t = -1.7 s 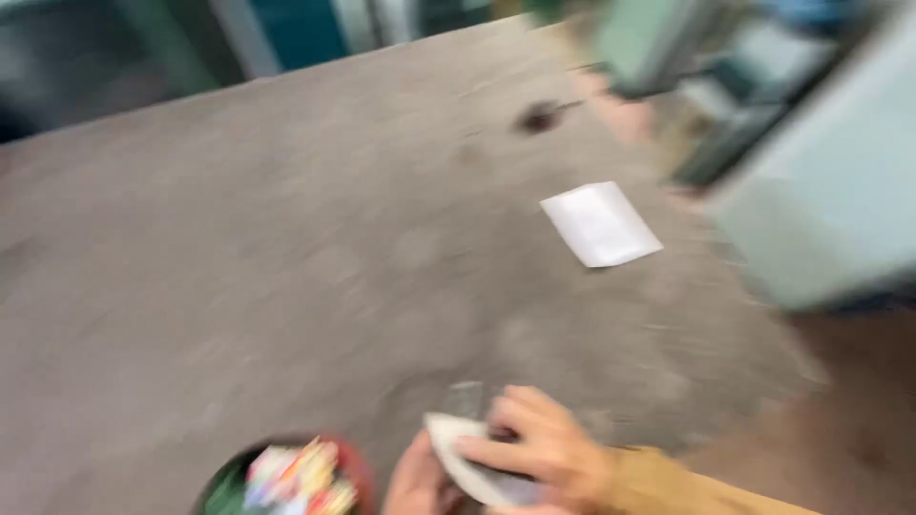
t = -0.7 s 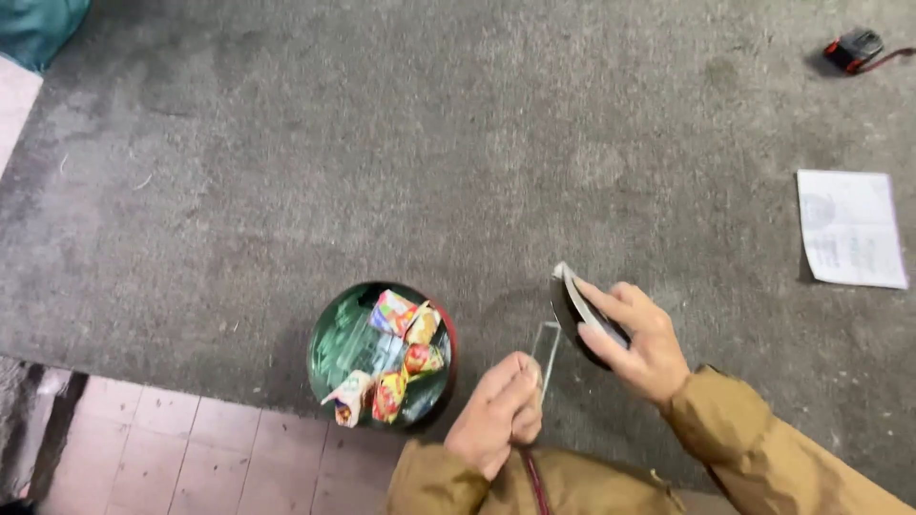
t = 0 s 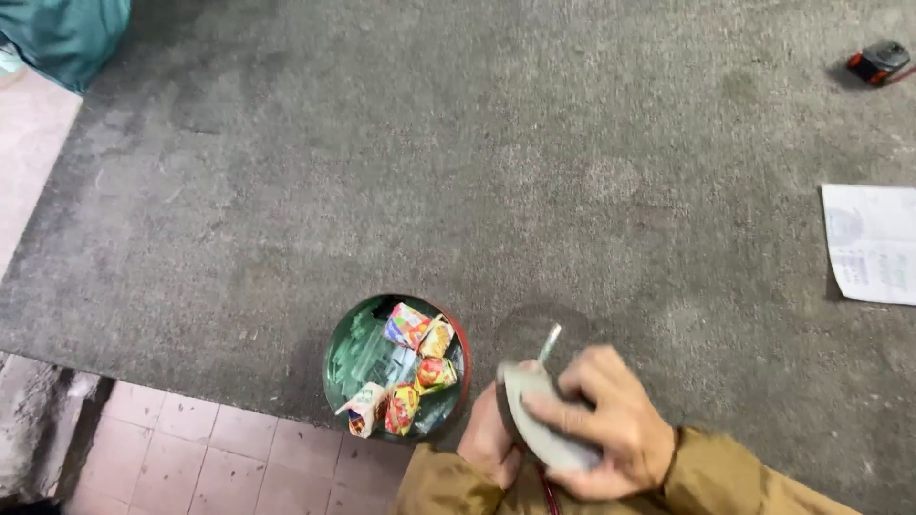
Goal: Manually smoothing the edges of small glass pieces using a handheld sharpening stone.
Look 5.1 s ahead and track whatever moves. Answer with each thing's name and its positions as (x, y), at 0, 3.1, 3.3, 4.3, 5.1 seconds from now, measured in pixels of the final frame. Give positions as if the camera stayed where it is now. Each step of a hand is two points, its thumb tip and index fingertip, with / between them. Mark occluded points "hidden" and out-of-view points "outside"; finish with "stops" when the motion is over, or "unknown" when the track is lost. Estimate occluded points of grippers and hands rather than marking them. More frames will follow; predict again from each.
gray sharpening stone: (544, 418) (557, 291) (564, 356) (579, 323) (550, 432)
small clear glass strip: (547, 349) (459, 358) (463, 372) (478, 363) (502, 369)
left hand: (530, 364)/(518, 385) (440, 400)/(438, 421) (479, 361)/(477, 374) (472, 355)/(499, 359) (497, 362)/(509, 389)
right hand: (548, 470)/(526, 401) (562, 321)/(558, 276) (561, 367)/(566, 310) (582, 354)/(581, 293) (560, 468)/(523, 396)

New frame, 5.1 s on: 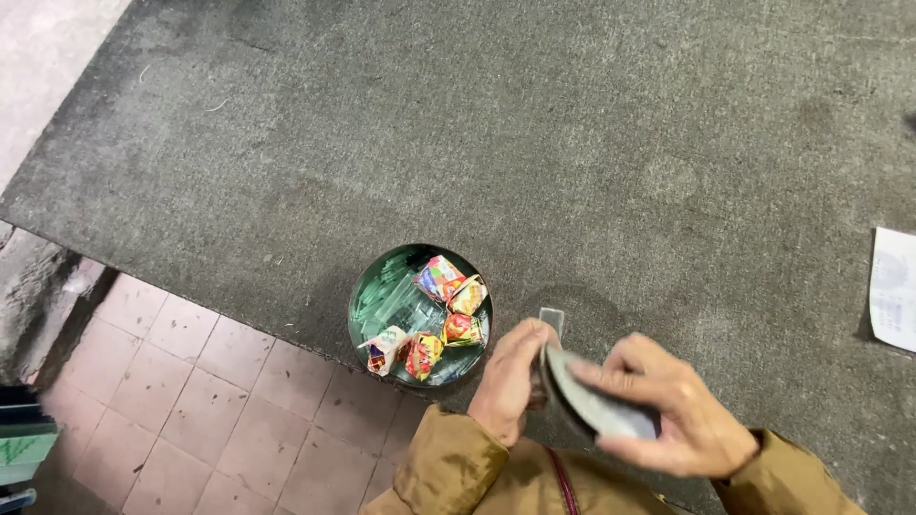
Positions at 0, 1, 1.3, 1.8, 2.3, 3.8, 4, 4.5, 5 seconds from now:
gray sharpening stone: (597, 401) (598, 355) (590, 408) (594, 381) (594, 365) (591, 360) (591, 338) (575, 336) (568, 346)
small clear glass strip: (548, 335) (547, 333) (547, 336) (550, 332) (544, 344) (532, 357) (544, 360) hidden hidden
left hand: (543, 327)/(552, 354) (539, 332)/(527, 361) (540, 340)/(534, 354) (544, 332)/(547, 353) (542, 328)/(551, 349) (564, 352)/(559, 343) (571, 352)/(567, 345) (556, 365)/(556, 366) (554, 375)/(555, 363)
right hand: (602, 436)/(573, 362) (601, 402)/(574, 337) (596, 423)/(568, 357) (599, 419)/(579, 354) (600, 417)/(594, 340) (581, 392)/(600, 324) (586, 363)/(605, 305) (580, 355)/(594, 309) (580, 355)/(588, 310)

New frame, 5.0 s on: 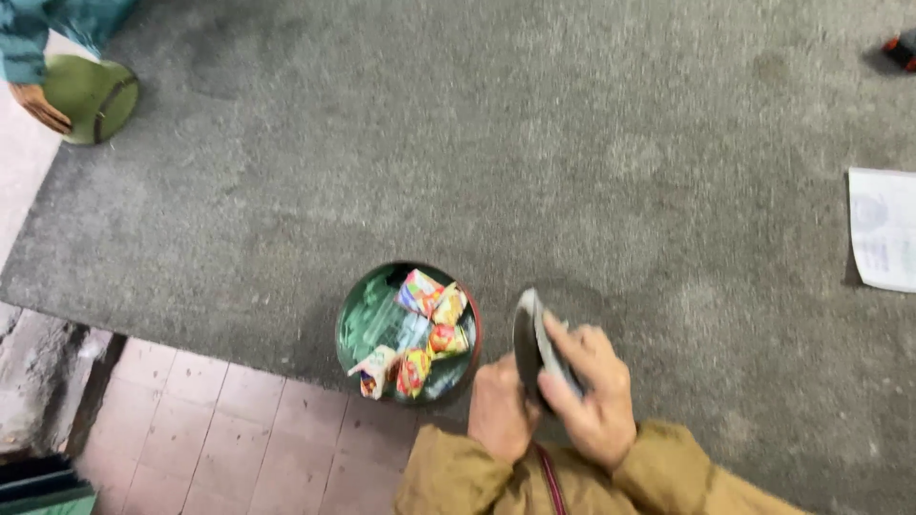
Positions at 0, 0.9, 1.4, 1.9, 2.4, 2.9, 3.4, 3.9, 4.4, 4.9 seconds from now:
gray sharpening stone: (541, 348) (572, 379) (572, 349) (573, 366) (618, 349) (548, 360) (543, 325) (579, 330) (545, 361) (609, 311)
small clear glass strip: hidden (531, 344) (533, 358) (538, 377) (515, 359) (504, 375) (505, 367) (506, 359) (513, 355) (521, 351)
left hand: (534, 377)/(535, 365) (508, 363)/(521, 353) (521, 369)/(534, 357) (526, 382)/(541, 360) (499, 334)/(503, 346) (503, 337)/(509, 355) (506, 336)/(511, 361) (511, 339)/(514, 332) (536, 364)/(531, 352) (527, 350)/(540, 337)
right hand: (554, 355)/(555, 308) (566, 390)/(553, 332) (567, 373)/(555, 328) (575, 377)/(564, 337) (621, 348)/(616, 308) (540, 381)/(544, 322) (533, 358)/(536, 309) (576, 336)/(579, 290) (545, 366)/(545, 308) (606, 309)/(613, 270)

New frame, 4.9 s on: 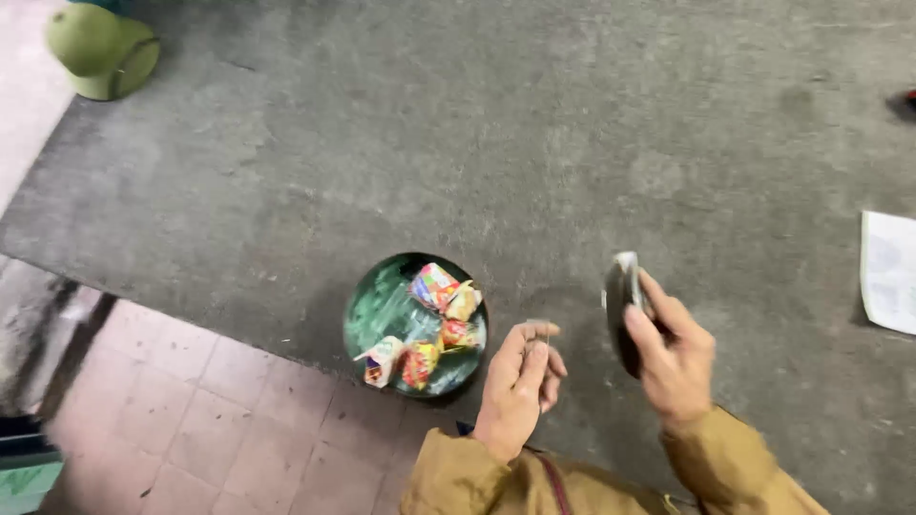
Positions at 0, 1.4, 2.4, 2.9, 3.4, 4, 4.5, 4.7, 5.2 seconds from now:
gray sharpening stone: (628, 312) (602, 340) (607, 347) (601, 337) (608, 299) (639, 316) (635, 360) (624, 358) (604, 357)
small clear glass strip: (537, 343) (501, 340) (532, 324) (568, 344) (571, 333) (550, 336) (543, 324) stops
left hand: (544, 343)/(557, 331) (470, 303)/(509, 320) (529, 325)/(512, 331) (560, 334)/(576, 352) (555, 327)/(571, 363) (556, 349)/(546, 350) (406, 308)/(393, 292) (394, 314)/(389, 300) (383, 317)/(387, 304)
right hand: (626, 309)/(636, 272) (601, 354)/(607, 303) (617, 363)/(620, 311) (622, 349)/(609, 299) (612, 308)/(623, 266) (640, 308)/(647, 280) (633, 352)/(645, 330) (619, 354)/(631, 330) (599, 351)/(610, 328)

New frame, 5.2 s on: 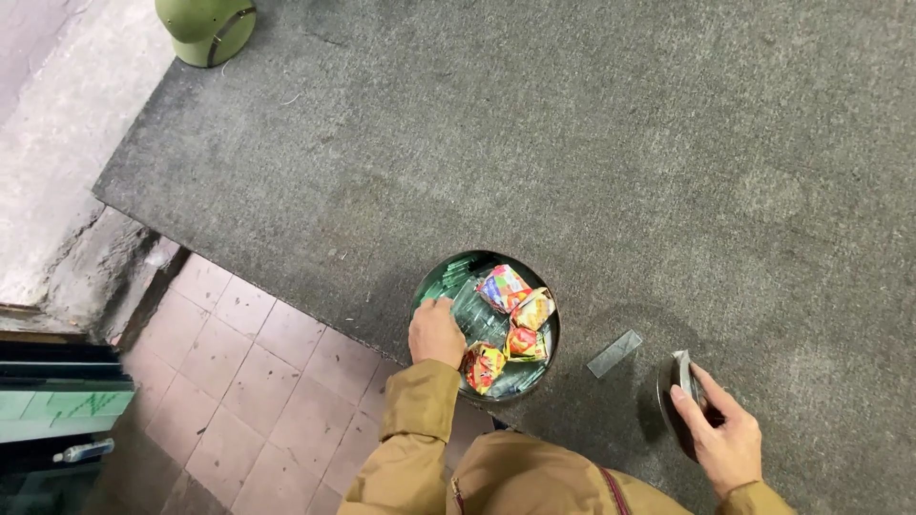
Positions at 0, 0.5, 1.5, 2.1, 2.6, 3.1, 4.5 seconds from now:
gray sharpening stone: (683, 401) (675, 384) (643, 420) (658, 439) (653, 405) (649, 382) (658, 434)
small clear glass strip: hidden (504, 311) (633, 350) (635, 352) (631, 366) (597, 397) (604, 357)
left hand: (445, 318)/(450, 305) (497, 319)/(512, 331) (625, 377)/(599, 406) (621, 376)/(606, 406) (616, 372)/(610, 407) (608, 368)/(604, 407) (600, 363)/(609, 391)
right hand: (679, 394)/(692, 368) (665, 403)/(678, 354) (639, 461)/(643, 377) (651, 492)/(652, 398) (657, 426)/(662, 360) (647, 413)/(653, 351) (654, 443)/(651, 375)

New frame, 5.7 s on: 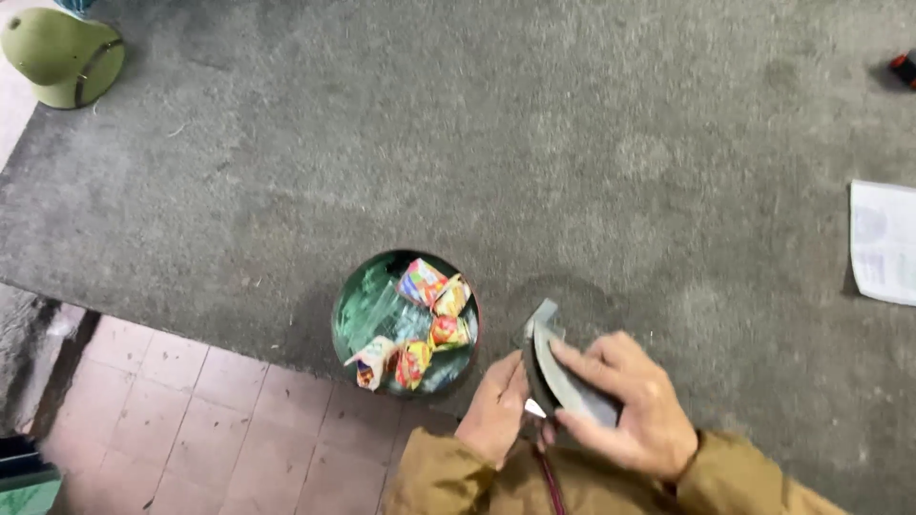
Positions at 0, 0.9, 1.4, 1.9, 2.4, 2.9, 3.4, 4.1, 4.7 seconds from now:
gray sharpening stone: (571, 381) (574, 347) (570, 297) (578, 264) (593, 292) (569, 339) (607, 284) (596, 332) (576, 315)
small clear glass strip: (532, 403) (536, 322) (542, 326) (537, 327) (521, 335) (539, 329) (557, 324) (526, 320) (529, 342)
left hand: (532, 351)/(550, 377) (544, 354)/(547, 342) (536, 362)/(541, 345) (536, 352)/(536, 349) (516, 334)/(540, 328) (546, 350)/(544, 349) (554, 346)/(556, 353) (532, 328)/(530, 319) (537, 345)/(541, 331)
right hand: (564, 388)/(557, 328) (565, 371)/(583, 306) (561, 312)/(579, 261) (566, 281)/(583, 236) (582, 287)/(594, 246) (558, 356)/(572, 296) (593, 294)/(609, 249) (579, 358)/(597, 300) (567, 331)/(584, 282)

